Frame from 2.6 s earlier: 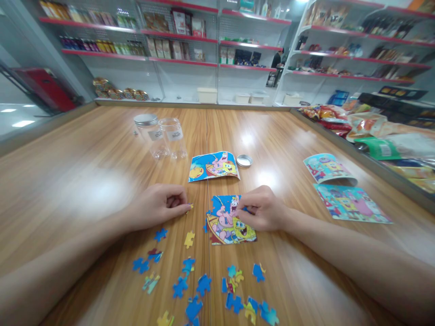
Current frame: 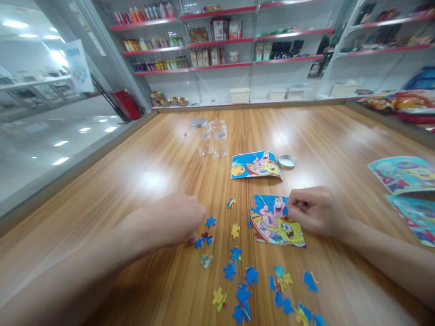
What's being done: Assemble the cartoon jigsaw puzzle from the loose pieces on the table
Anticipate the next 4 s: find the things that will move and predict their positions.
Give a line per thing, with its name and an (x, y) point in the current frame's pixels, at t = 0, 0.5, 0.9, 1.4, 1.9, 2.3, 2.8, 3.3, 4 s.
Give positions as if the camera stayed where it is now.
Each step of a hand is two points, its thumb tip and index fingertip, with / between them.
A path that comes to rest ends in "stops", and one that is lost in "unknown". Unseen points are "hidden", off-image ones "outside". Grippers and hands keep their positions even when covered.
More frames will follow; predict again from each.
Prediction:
small blue puzzle piece: (211, 222) (211, 222) (211, 222) (221, 223) (227, 223) stops
blue and red puzzle piece: (207, 238) (210, 240) (213, 240) (213, 233) (218, 232) stops
blue knobbed puzzle piece: (198, 243) (210, 253) stops
left hand: (192, 237)/(187, 231) (202, 244)/(195, 243) (207, 234)/(196, 228) (220, 220)/(207, 219) (216, 224)/(221, 223) (217, 224)/(222, 224) (218, 227)/(224, 224) (217, 229)/(225, 226) (217, 232)/(225, 225)

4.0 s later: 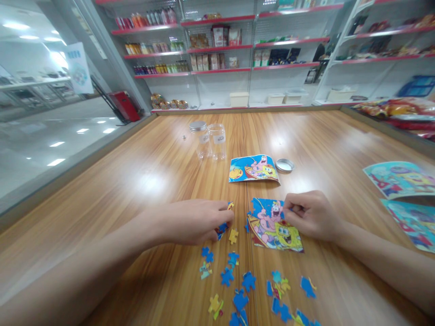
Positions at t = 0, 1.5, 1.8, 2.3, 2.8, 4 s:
small blue puzzle piece: (223, 228) (222, 227) (220, 229) (216, 234) (214, 236) (210, 234)
blue and red puzzle piece: (219, 236) (217, 236) (215, 237) (209, 241) (207, 243) hidden
left hand: (214, 236)/(222, 230) (212, 228)/(219, 228) (211, 228)/(218, 229) (205, 231)/(216, 236) (207, 228)/(216, 237) (205, 228)/(212, 239)

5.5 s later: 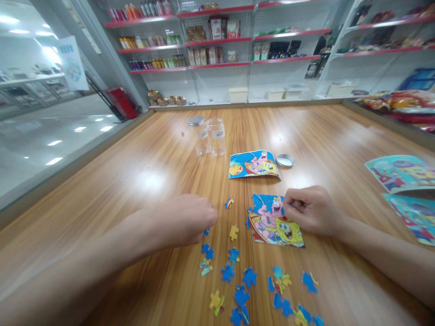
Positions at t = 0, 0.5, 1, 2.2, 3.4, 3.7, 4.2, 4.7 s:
small blue puzzle piece: (206, 233) (206, 233) hidden (216, 247) stops
plain blue puzzle piece: (249, 277) (249, 277) (249, 277) (249, 277) (251, 276) (254, 269) (251, 254) (251, 254)
broad blue puzzle piece: (241, 295) (241, 295) (241, 295) (241, 295) (241, 295) (247, 285) stops
left hand: (199, 223)/(202, 228) (197, 225)/(200, 232) (195, 227)/(198, 234) (198, 228)/(199, 233) (253, 287)/(243, 264) (254, 271)/(245, 264) (246, 216)/(242, 218) (244, 222)/(248, 222)
right hand: (286, 207)/(292, 214) (284, 207)/(291, 214) (285, 207)/(292, 214) (285, 208)/(290, 214) (284, 208)/(290, 214) (285, 208)/(290, 213) (280, 208)/(279, 208) (277, 208)/(274, 207)

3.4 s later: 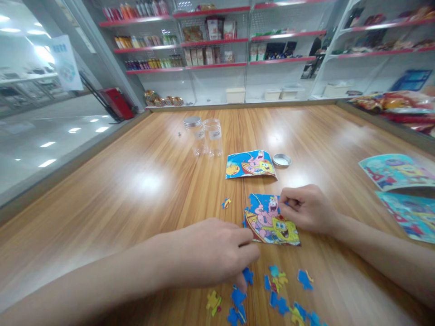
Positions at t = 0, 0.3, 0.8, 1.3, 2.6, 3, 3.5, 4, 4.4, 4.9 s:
blue and yellow striped puzzle piece: (226, 203) (226, 203) (226, 203) (226, 203) (226, 203) (226, 203) (229, 210) (230, 213) stops
plain blue puzzle piece: (247, 275) (250, 268) (248, 253) stops
broad blue puzzle piece: (238, 296) (244, 284) stops
left hand: (249, 285)/(240, 263) (251, 270)/(242, 264) (242, 216)/(239, 218) (240, 221)/(244, 221) (219, 189)/(221, 191) (218, 188)/(223, 190) (223, 202)/(233, 208) (226, 205)/(233, 212) (217, 262)/(207, 242) (211, 240)/(211, 241)
right hand: (281, 207)/(286, 212) (281, 207)/(286, 212) (276, 207)/(275, 207) (273, 207)/(271, 206) stops

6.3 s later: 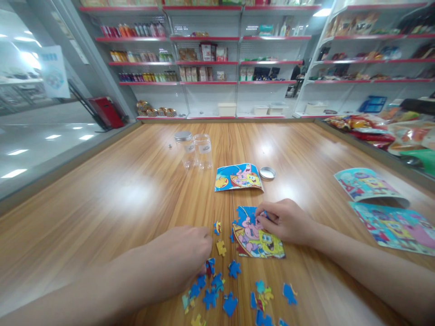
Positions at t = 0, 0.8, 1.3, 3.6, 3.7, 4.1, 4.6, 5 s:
blue and red puzzle piece: (211, 266) (223, 262) stops
left hand: (200, 264)/(203, 266) (228, 212)/(233, 212) (219, 223)/(239, 212) unknown

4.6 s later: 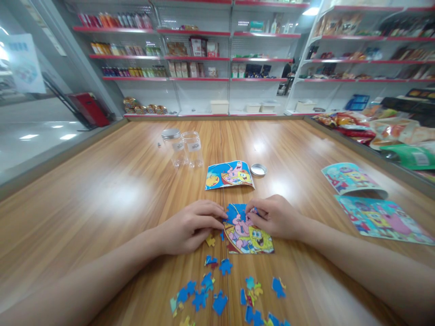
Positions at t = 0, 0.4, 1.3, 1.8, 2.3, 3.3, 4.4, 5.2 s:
small blue puzzle piece: (229, 216) (229, 216) (229, 216) (229, 216) (229, 216) (229, 216) (223, 224) (224, 222)
plain blue puzzle piece: (226, 267) (226, 267) (226, 267) (226, 267) (226, 267) (225, 263) (216, 210) (222, 212)
left hand: (212, 228)/(229, 231) (211, 228)/(224, 235) (208, 225)/(222, 233) (208, 221)/(221, 230) (211, 218)/(218, 225) (226, 274)/(224, 260) (215, 211)/(219, 207) (213, 212)/(224, 210)

